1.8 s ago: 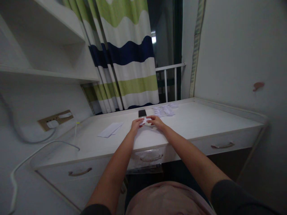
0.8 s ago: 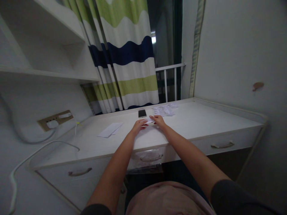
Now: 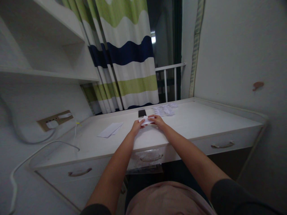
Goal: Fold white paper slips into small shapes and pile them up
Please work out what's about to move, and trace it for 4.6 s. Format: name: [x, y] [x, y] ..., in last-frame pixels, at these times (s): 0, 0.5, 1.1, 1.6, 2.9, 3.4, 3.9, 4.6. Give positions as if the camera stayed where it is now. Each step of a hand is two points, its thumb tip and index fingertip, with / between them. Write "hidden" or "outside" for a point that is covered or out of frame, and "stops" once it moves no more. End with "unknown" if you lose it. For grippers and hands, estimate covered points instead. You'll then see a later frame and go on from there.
left hand: [146, 119]/[147, 120] [146, 119]/[146, 116] [147, 122]/[145, 118] [147, 123]/[144, 119] [141, 118]/[142, 118] [142, 119]/[141, 116] [145, 121]/[145, 118] [145, 121]/[144, 117]
right hand: [148, 118]/[149, 118] [148, 119]/[149, 117] [148, 121]/[148, 118] [147, 123]/[148, 120] [150, 116]/[150, 115] [151, 117]/[151, 112] [148, 121]/[147, 118] [149, 120]/[147, 117]

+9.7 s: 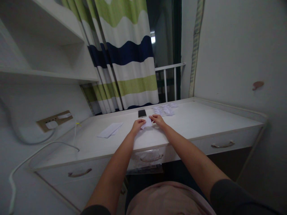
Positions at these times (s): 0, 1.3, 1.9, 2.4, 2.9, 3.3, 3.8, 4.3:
left hand: [147, 122]/[146, 122] [147, 122]/[145, 120] [148, 123]/[146, 120] [147, 122]/[144, 119] [144, 122]/[144, 117] [144, 122]/[143, 118] [143, 122]/[143, 121] [143, 123]/[142, 122]
right hand: [149, 116]/[150, 120] [146, 121]/[146, 120] [146, 121]/[146, 119] [146, 121]/[147, 119] [147, 120]/[146, 118] [146, 122]/[145, 120] [144, 124]/[144, 121] [144, 124]/[144, 122]

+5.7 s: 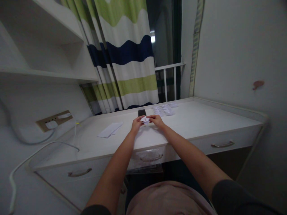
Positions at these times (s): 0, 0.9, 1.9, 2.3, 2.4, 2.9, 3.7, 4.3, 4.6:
left hand: [145, 121]/[145, 116] [145, 119]/[143, 118] [149, 121]/[148, 121] [148, 121]/[147, 125] [148, 121]/[147, 125] [148, 121]/[147, 124] [145, 120]/[145, 121] stops
right hand: [149, 119]/[146, 118] [148, 121]/[146, 119] [147, 118]/[148, 120] [146, 119]/[147, 121] [146, 119]/[147, 121] [147, 118]/[148, 119] [148, 122]/[149, 123] stops

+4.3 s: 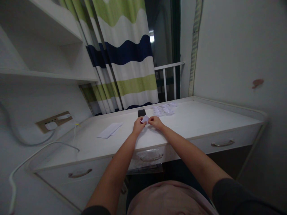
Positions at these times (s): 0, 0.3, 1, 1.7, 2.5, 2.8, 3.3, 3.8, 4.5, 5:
right hand: [148, 122]/[149, 124] [148, 123]/[149, 124] [147, 120]/[147, 123] [149, 115]/[151, 117] [147, 122]/[148, 122] [147, 122]/[147, 122] [148, 122]/[147, 122] [147, 121]/[147, 121] stops

